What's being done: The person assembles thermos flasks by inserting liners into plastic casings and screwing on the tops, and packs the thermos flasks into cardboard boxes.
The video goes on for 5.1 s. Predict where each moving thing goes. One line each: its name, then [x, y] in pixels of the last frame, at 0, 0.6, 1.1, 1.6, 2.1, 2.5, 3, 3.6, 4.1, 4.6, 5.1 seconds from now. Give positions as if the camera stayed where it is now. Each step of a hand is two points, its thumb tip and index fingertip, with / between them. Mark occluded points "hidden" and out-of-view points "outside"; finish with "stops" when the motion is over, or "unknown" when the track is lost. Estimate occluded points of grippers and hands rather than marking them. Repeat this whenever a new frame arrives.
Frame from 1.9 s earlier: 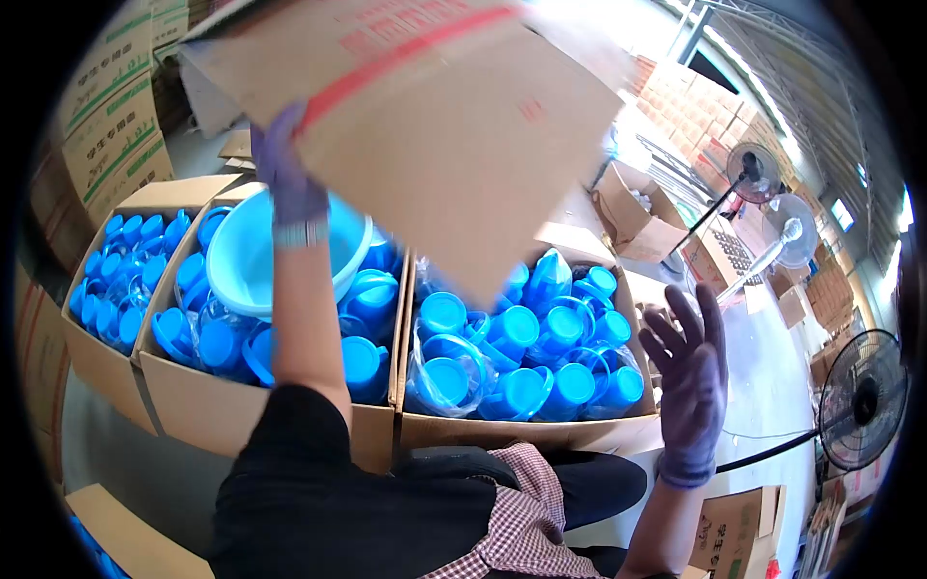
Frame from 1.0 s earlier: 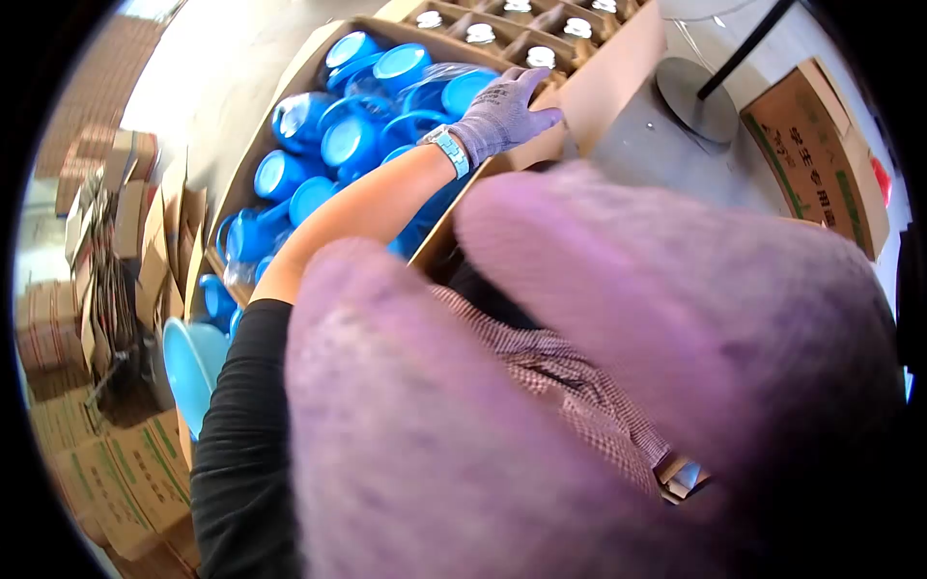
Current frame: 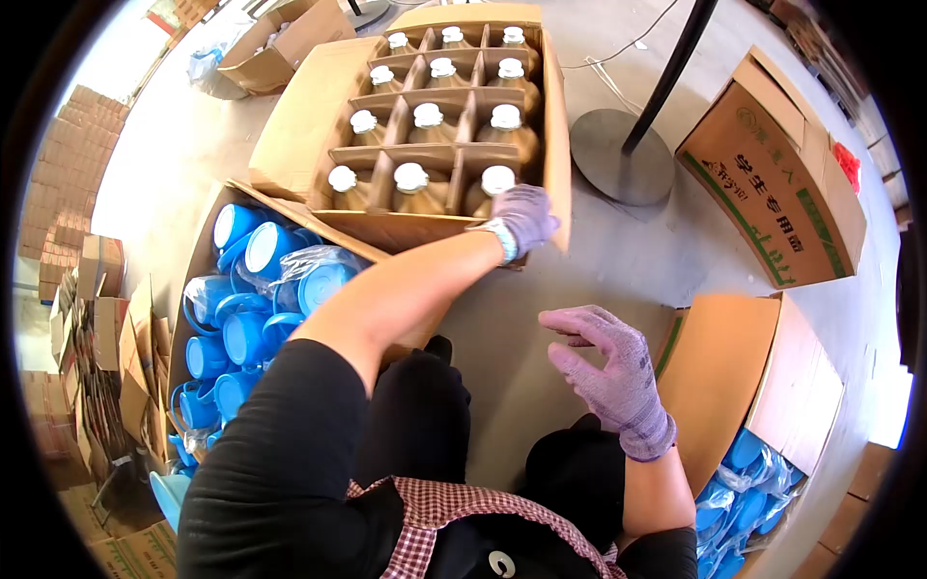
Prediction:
divided cardboard box of liners: [432, 123] [456, 133] [496, 140] [521, 175] [586, 258] [593, 266] [628, 271] [636, 291] [632, 308] stops
cardboard box of bagged blue flasks: [746, 434] [746, 434] [746, 434] [746, 434] [746, 434] [746, 434] [746, 434] [746, 434] [749, 556] [796, 499] [789, 467]
silver glass liner with white stopper: [348, 193] [377, 203] [447, 219] [501, 272] [643, 390] [646, 394] [695, 387] [697, 398] [683, 433] stops
left hand: [555, 222]/[535, 219] [358, 162]/[328, 178] [422, 215]/[418, 227] [474, 285]/[466, 288] [604, 446]/[589, 440] [446, 179]/[401, 178] [514, 232]/[472, 235] [455, 307]/[455, 308] [381, 327]/[394, 318] [301, 374]/[302, 339] [372, 332]/[371, 299]
right hand: [553, 353]/[550, 321] [578, 234]/[605, 205] [628, 193]/[624, 179] [676, 225]/[669, 212] [752, 269]/[754, 248] [661, 424]/[682, 402] [704, 414]/[697, 409] [700, 420]/[698, 414] [739, 499]/[754, 486] [882, 299]/[898, 307] [778, 281]/[778, 277]

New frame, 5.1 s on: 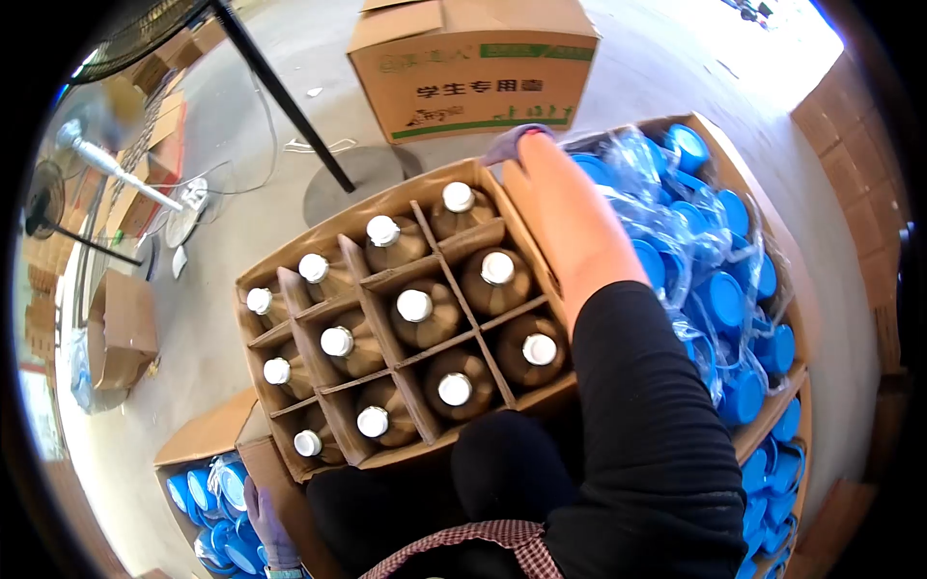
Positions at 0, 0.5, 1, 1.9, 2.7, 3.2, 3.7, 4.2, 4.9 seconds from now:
blue thermos casing in plastic bag: [730, 402] [730, 402] [730, 402] hidden outside outside outside [407, 560] outside
blue thermos cup lid: [742, 397] [742, 397] [742, 397] hidden [304, 567] outside outside outside hidden
blue thermos screw-on shoulder top: hidden hidden hidden hidden outside outside [354, 528] [313, 508] [322, 553]
left hand: [262, 493]/[252, 475] [255, 502]/[234, 484] [279, 554]/[251, 532] unknown
right hand: [483, 165]/[492, 157] [591, 420]/[591, 400] [711, 439]/[713, 408] unknown

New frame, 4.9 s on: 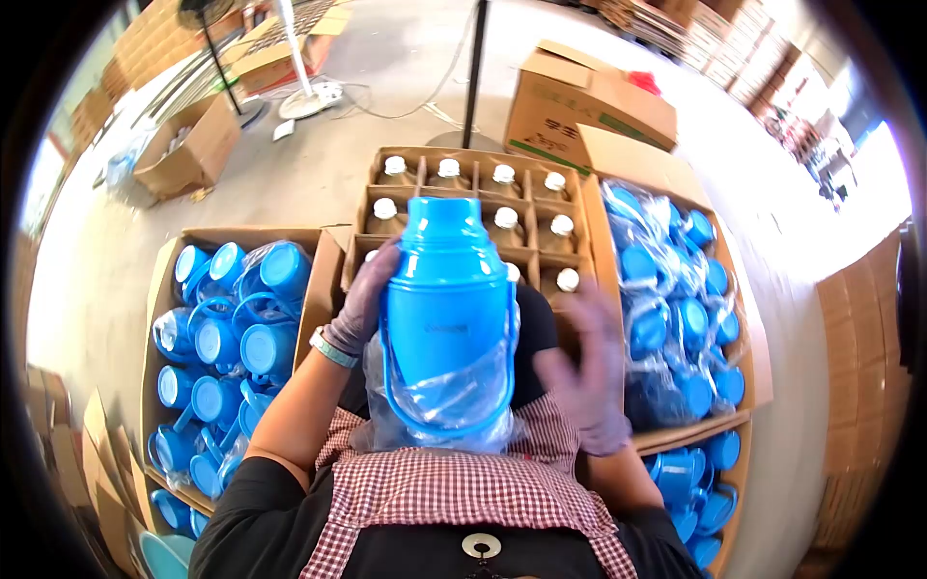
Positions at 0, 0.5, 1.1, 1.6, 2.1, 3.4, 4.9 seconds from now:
blue thermos casing in plastic bag: [448, 347] [440, 302] [451, 307] [450, 298] [449, 314] stops
blue thermos screw-on shoulder top: [445, 243] [438, 218] [447, 218] [448, 212] [453, 213] [373, 194] [391, 144]
silver glass liner with white stopper: [565, 287] [565, 287] [565, 287] [565, 287] [565, 287] [568, 279] [445, 237]
left hand: [390, 248]/[422, 235] [382, 232]/[398, 222] [412, 292]/[429, 235] [420, 269]/[436, 221] [390, 216]/[423, 204] [319, 185]/[367, 168] [342, 123]/[396, 119]
right hand: [545, 352]/[566, 300] [490, 267]/[488, 223] [510, 258]/[500, 243] [490, 262]/[489, 226] [516, 254]/[519, 214] [557, 280]/[572, 253] [435, 197]/[446, 184]

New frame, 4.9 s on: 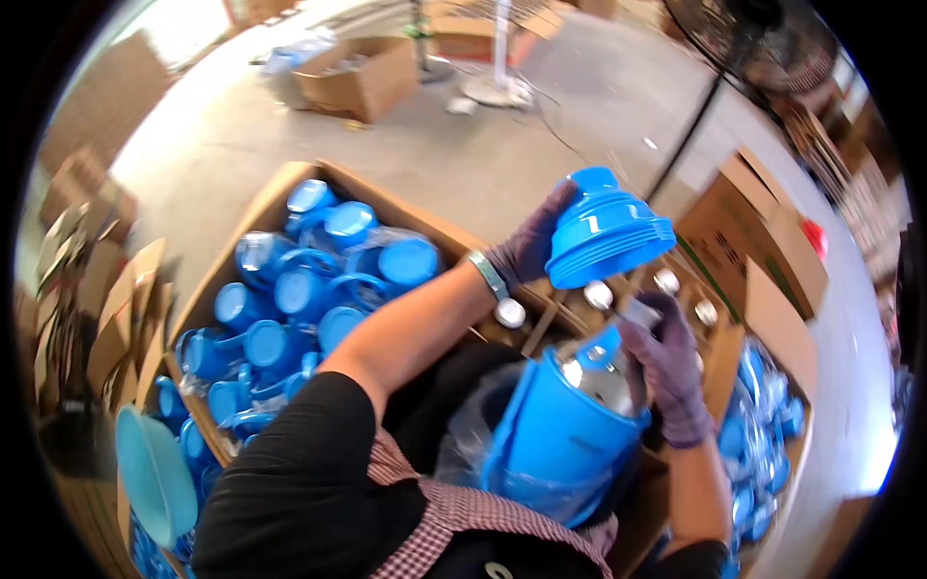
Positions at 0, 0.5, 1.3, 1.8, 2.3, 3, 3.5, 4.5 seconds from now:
blue thermos casing in plastic bag: [562, 441] [569, 449] [565, 453] [564, 453] [537, 481] [470, 566] [482, 540] [503, 533]
blue thermos screw-on shoulder top: [605, 229] [632, 354] [630, 362] [625, 363] [673, 436] outside [574, 569] [594, 566]
silver glass liner with white stopper: [608, 369] [623, 349] [646, 313] [643, 314] [669, 338] outside outside [691, 548]
left hand: [567, 176]/[619, 198] [640, 313]/[660, 329] [636, 329]/[639, 327] [634, 364]/[613, 310] [616, 305]/[612, 291] outside/[554, 507] [506, 557]/[550, 458] outside/[544, 492]
right hand: [624, 324]/[637, 307] [694, 316]/[690, 302] [632, 353]/[665, 299] [680, 360]/[644, 303] [686, 432]/[660, 342] outside [619, 572]/[637, 529] [613, 552]/[655, 504]

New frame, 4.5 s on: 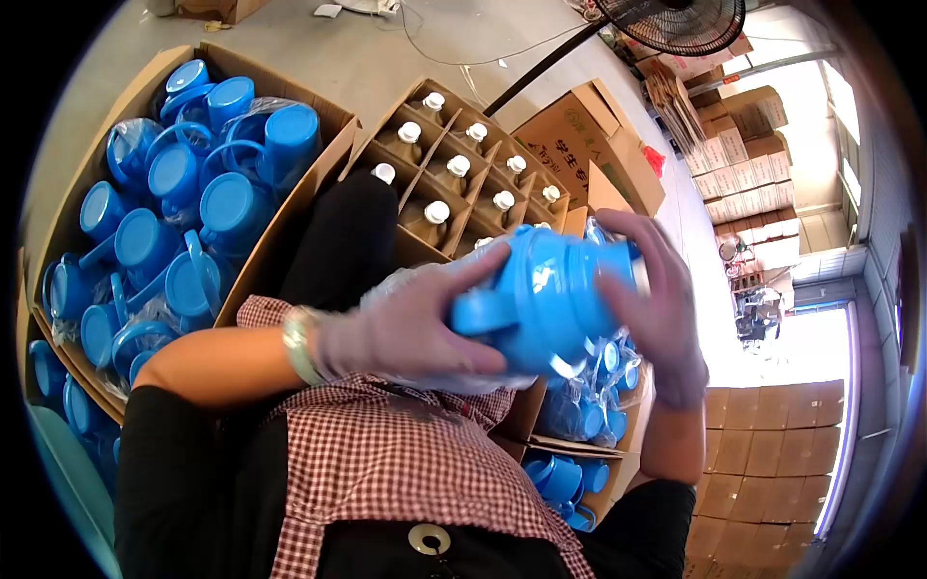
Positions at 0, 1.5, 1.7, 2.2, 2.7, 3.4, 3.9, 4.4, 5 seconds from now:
blue thermos casing in plastic bag: [471, 318] [492, 260] [477, 250] [512, 269] [468, 306] [597, 452] [619, 508] [665, 472] [614, 431]
blue thermos screw-on shoulder top: [579, 294] [438, 75] [445, 69] [505, 95] [473, 228] [572, 481] [591, 557] [708, 504] [661, 443]
silver glass liner with white stopper: [637, 275] hidden outside [469, 97] [488, 184] [559, 505] [600, 558] [725, 518] [679, 447]
left hand: [493, 374]/[504, 257] [338, 225]/[408, 194] [324, 188]/[386, 164] [371, 166]/[425, 161] [402, 220]/[438, 182] [554, 408]/[546, 273] [740, 540]/[791, 457] [648, 301]/[659, 244] [486, 275]/[509, 253]
right hand: [595, 267]/[607, 227] [548, 330]/[546, 297] [534, 337]/[518, 297] [525, 364]/[530, 334] [472, 347]/[488, 316] [577, 534]/[698, 494] [580, 556]/[632, 531] [719, 509]/[744, 500] [662, 448]/[684, 427]

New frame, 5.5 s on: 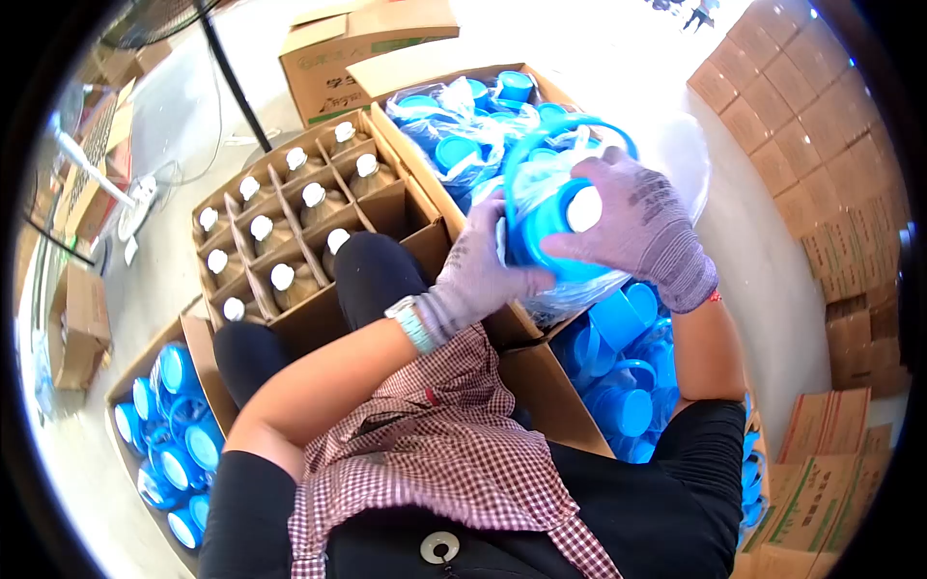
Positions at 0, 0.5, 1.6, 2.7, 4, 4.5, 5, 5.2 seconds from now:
blue thermos casing in plastic bag: [558, 239] [489, 232] [535, 273] [517, 282] [517, 282] [517, 282] hidden hidden
blue thermos screw-on shoulder top: [572, 229] [376, 187] [534, 263] [534, 268] hidden hidden hidden hidden
silver glass liner with white stopper: [585, 208] [341, 169] [535, 260] [536, 264] hidden hidden hidden hidden
blue thermos cup lid: [499, 204] [499, 204] [499, 204] [500, 186] [541, 277] [544, 273] hidden hidden
blue thermos casing in plastic bag: [500, 223] [500, 223] [500, 223] [500, 223] [500, 223] [505, 205] [419, 231] [254, 308]
left hand: [533, 291]/[506, 215] [347, 220]/[354, 211] [509, 267]/[520, 249] [248, 356]/[241, 330] [219, 366]/[214, 348] [226, 370]/[219, 350] [281, 385]/[180, 270] [260, 520]/[100, 314]
right hand: [556, 238]/[584, 178] [595, 256]/[594, 251] [571, 281]/[564, 279] [497, 196]/[514, 157] [522, 262]/[547, 272] [509, 172]/[513, 158] outside unknown

